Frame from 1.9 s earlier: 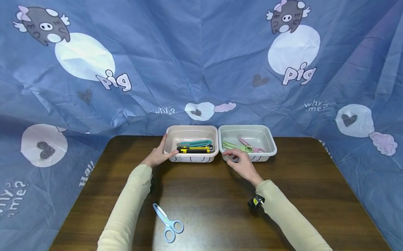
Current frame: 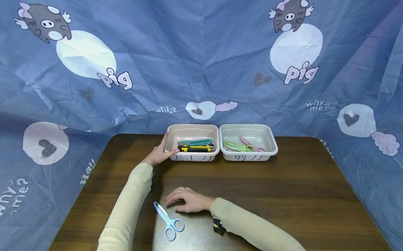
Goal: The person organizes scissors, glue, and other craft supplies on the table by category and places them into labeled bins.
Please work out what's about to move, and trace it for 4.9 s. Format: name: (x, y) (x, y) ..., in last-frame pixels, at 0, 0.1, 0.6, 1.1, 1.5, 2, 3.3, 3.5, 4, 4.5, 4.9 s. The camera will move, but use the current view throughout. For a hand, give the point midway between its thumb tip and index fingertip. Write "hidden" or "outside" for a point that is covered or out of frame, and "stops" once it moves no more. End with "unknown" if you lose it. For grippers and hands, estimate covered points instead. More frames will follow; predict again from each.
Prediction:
light blue scissors: (169, 221) (169, 221) (169, 221) (169, 215) (168, 214) (169, 204) (197, 180) (202, 176) (210, 167) (224, 158) (232, 151)
right hand: (170, 203) (167, 203) (161, 203) (172, 193) (172, 197) (177, 193) (203, 175) (208, 171) (217, 163) (230, 155) (238, 150)

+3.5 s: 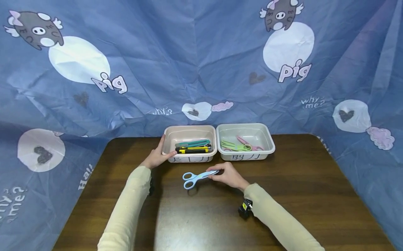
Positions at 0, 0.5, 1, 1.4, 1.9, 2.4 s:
light blue scissors: (200, 177) (208, 168) (221, 158) (229, 151) (238, 146) (240, 141)
right hand: (205, 172) (214, 164) (227, 155) (235, 150) (244, 144) (244, 139)

